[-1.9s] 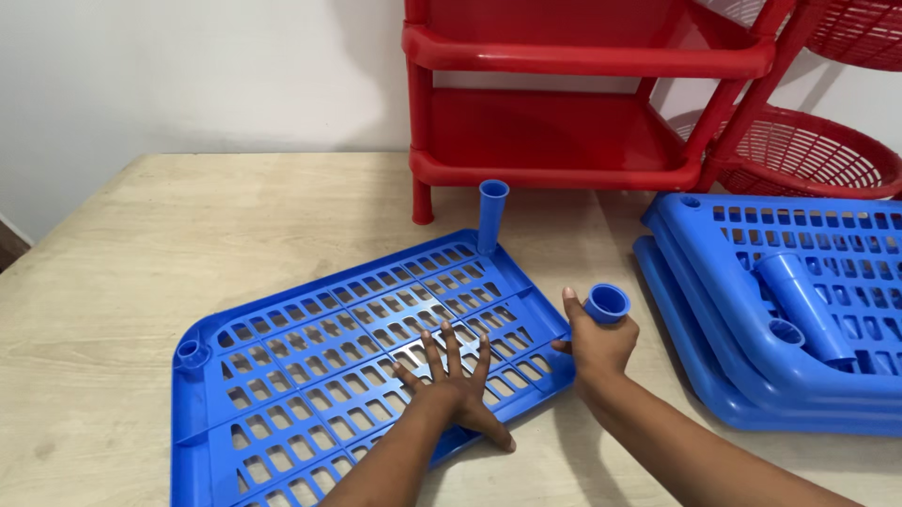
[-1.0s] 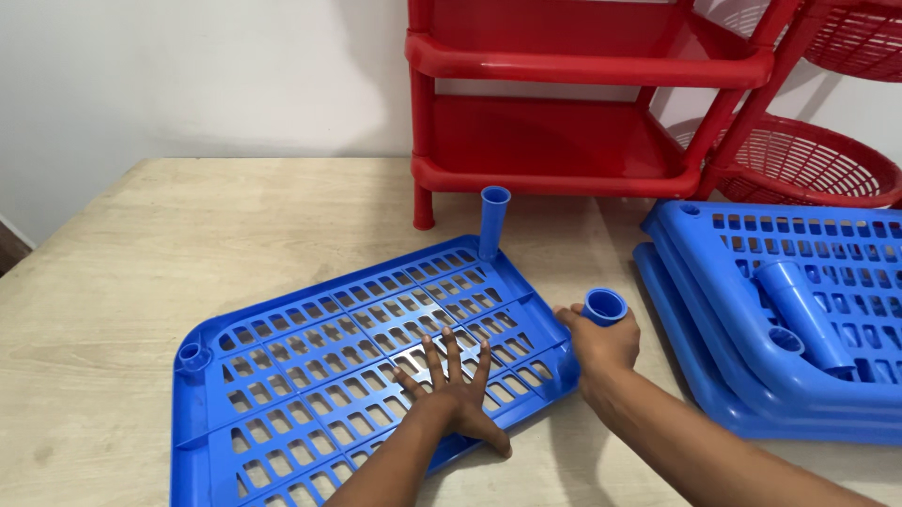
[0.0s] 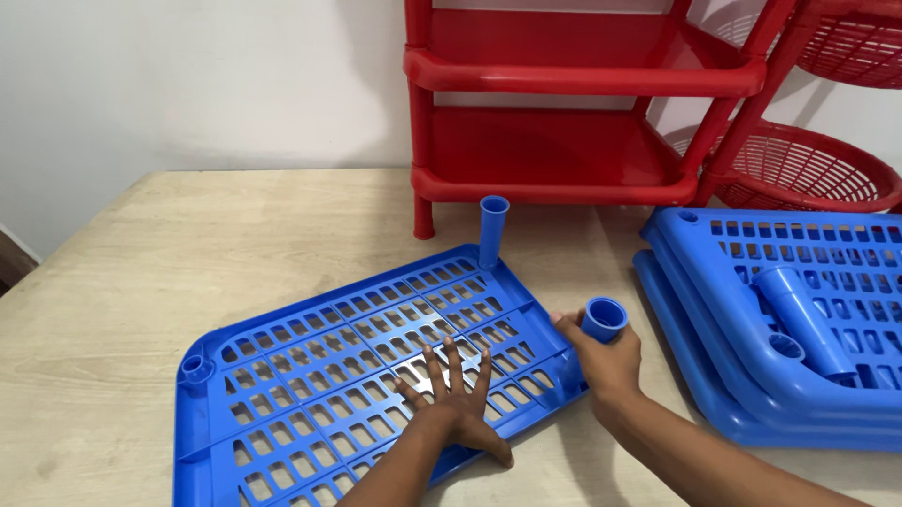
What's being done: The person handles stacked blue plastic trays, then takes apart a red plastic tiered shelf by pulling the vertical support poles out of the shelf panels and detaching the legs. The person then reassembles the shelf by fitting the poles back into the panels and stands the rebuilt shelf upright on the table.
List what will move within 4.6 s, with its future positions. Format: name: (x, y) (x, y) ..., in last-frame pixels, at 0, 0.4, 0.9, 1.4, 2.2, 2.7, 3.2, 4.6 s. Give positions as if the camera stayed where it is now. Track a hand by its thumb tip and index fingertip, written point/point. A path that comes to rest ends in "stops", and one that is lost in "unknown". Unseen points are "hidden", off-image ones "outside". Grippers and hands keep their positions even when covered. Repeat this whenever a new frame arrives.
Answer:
blue plastic tube leg: (598, 330) (595, 342) (591, 341) (599, 349) (598, 349) (594, 339) (592, 347) (597, 338)
right hand: (557, 321)/(575, 321) (563, 336)/(581, 334) (569, 336)/(609, 318) (582, 319)/(589, 333) (575, 324)/(589, 325) (566, 316)/(598, 312) (571, 338)/(578, 326) (569, 359)/(596, 351)

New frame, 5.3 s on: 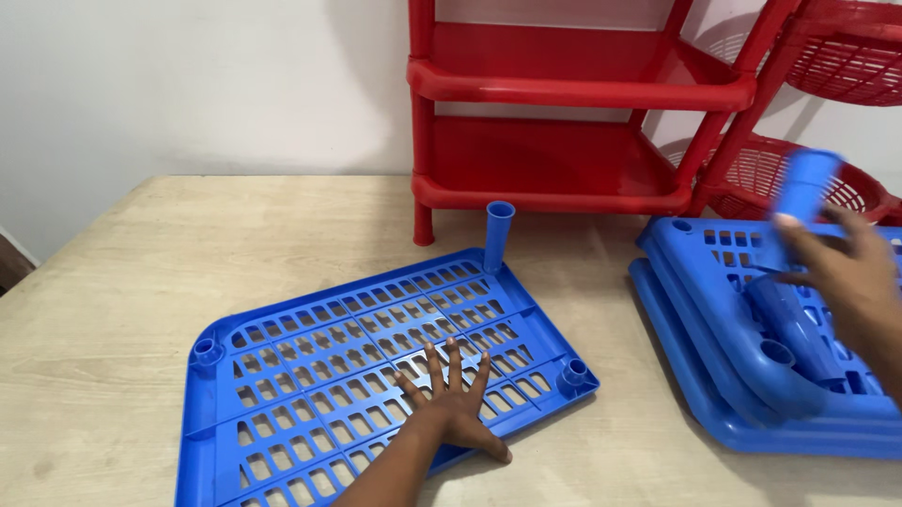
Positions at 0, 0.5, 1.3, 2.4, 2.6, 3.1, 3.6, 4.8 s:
blue plastic tube leg: (795, 208) (822, 305) (813, 314) stops
blue plastic tube leg: (498, 237) (498, 237) (498, 237) (553, 321) (557, 319) (557, 325) stops
left hand: (504, 463)/(483, 353) (491, 457)/(461, 357) (430, 394)/(356, 350) (490, 454)/(442, 354) (495, 478)/(444, 358) stops
right hand: (783, 228)/(806, 213) (809, 307)/(853, 296) (523, 419)/(556, 435) (531, 304)/(560, 299) (536, 299)/(552, 309) (544, 343)/(550, 325) (526, 318)/(560, 321) (538, 325)/(549, 324)

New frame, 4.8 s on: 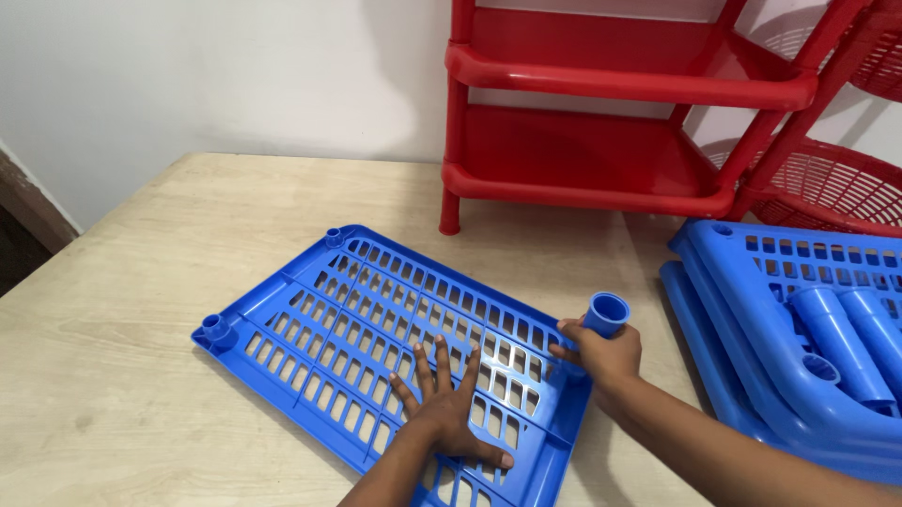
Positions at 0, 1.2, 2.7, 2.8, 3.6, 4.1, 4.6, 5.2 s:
blue perforated plastic tray: (404, 356) (403, 357) (406, 355) (402, 355) (397, 356) (412, 362) (458, 351) (436, 230)
blue plastic tube leg: (598, 325) (595, 334) (638, 269) (679, 204) outside hidden hidden hidden
left hand: (506, 472)/(468, 349) (505, 474)/(468, 351) (500, 474)/(467, 349) (500, 475)/(467, 350) (479, 389)/(446, 336) (426, 358)/(400, 320) (374, 311)/(379, 308) (314, 138)/(342, 181)
right hand: (563, 322)/(575, 322) (582, 367)/(583, 341) (629, 307)/(607, 280) (672, 235)/(665, 217) (895, 315)/outside (502, 343)/(517, 303) (501, 323)/(519, 291) (453, 232)/(462, 177)

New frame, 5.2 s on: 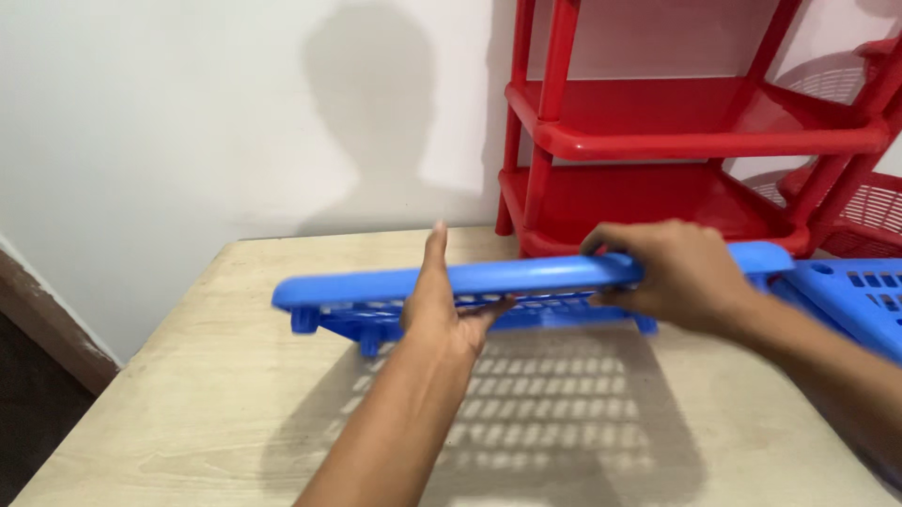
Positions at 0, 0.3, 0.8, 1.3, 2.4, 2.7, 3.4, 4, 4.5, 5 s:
blue perforated plastic tray: (524, 293) (481, 320) (523, 345) (819, 352) outside outside outside stops
red plastic tiered shelf: (676, 134) (676, 134) (676, 134) (676, 134) (676, 134) (676, 134) (676, 134) (676, 134) (741, 124) (706, 122)
left hand: (442, 226)/(448, 260) (459, 330)/(454, 323) (455, 391)/(452, 375) (720, 353)/(649, 322) outside outside (776, 405)/(750, 395) (585, 264)/(578, 265) (565, 176)/(501, 192) (567, 148)/(549, 150)
right hand: (593, 305)/(591, 248) (624, 311)/(624, 281) (704, 348)/(715, 342) outside outside outside outside (813, 224)/(792, 211) (767, 147)/(746, 168) (752, 157)/(759, 163)

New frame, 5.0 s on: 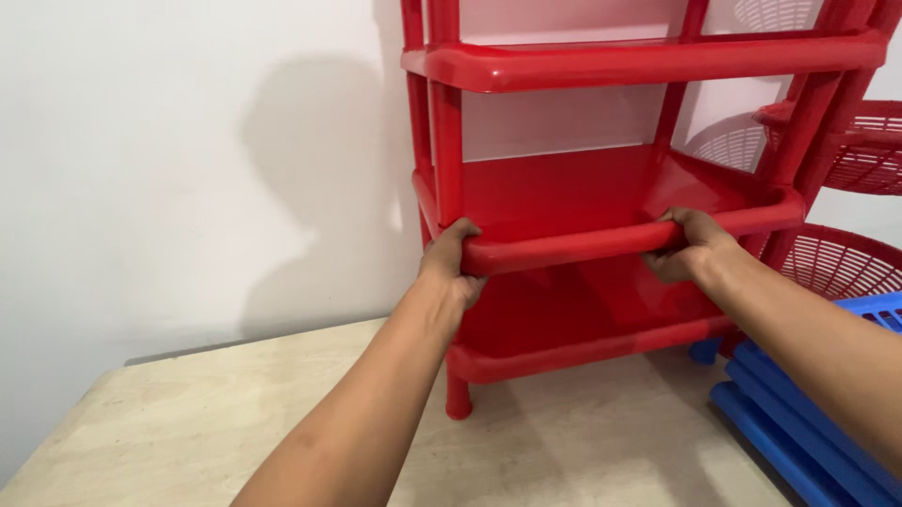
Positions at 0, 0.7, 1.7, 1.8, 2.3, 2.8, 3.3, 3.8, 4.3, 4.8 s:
red plastic tiered shelf: (606, 190) (475, 221) (484, 278) (472, 276) (543, 293) (541, 258) (535, 230) (531, 233) (524, 219) (464, 240)
red plastic support pole: (444, 20) (444, 20) (444, 20) (444, 20) (444, 20) (444, 20) outside outside outside outside
left hand: (477, 225)/(464, 225) (381, 345)/(337, 330) (493, 450)/(418, 457) (459, 472)/outside (193, 407)/(286, 373) (608, 165)/(453, 83) (669, 218)/(535, 181) (686, 224)/(549, 177) (678, 209)/(552, 173) (692, 237)/(563, 146)
right hand: (660, 215)/(667, 220) (565, 249)/(580, 251) (595, 251)/(579, 274) (599, 253)/(601, 278) (692, 66)/(651, 74) unknown

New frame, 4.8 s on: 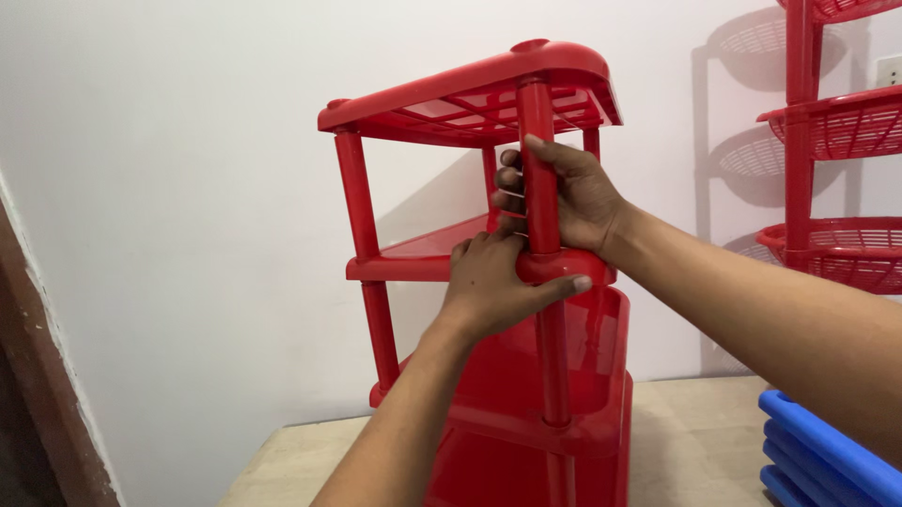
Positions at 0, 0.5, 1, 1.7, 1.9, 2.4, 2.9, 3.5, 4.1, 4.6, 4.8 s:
red plastic support pole: (540, 166) (532, 160) (529, 160) (528, 159) (525, 163) (526, 160) (529, 158) (526, 156) (523, 155) (521, 155) (513, 164)
left hand: (584, 288)/(537, 254) (581, 282)/(530, 265) (573, 281)/(526, 260) (566, 281)/(525, 265) (573, 283)/(527, 261) (578, 287)/(525, 256) (580, 285)/(524, 265) (583, 288)/(526, 261) (583, 284)/(529, 250) stops
right hand: (527, 140)/(522, 168) (496, 167)/(529, 176) (494, 140)/(501, 174) (524, 164)/(518, 182) (509, 156)/(506, 173) (478, 183)/(515, 199) (494, 174)/(517, 201) (518, 191)/(513, 231) (520, 142)/(508, 193) (500, 159)/(508, 192) (506, 158)/(494, 187)

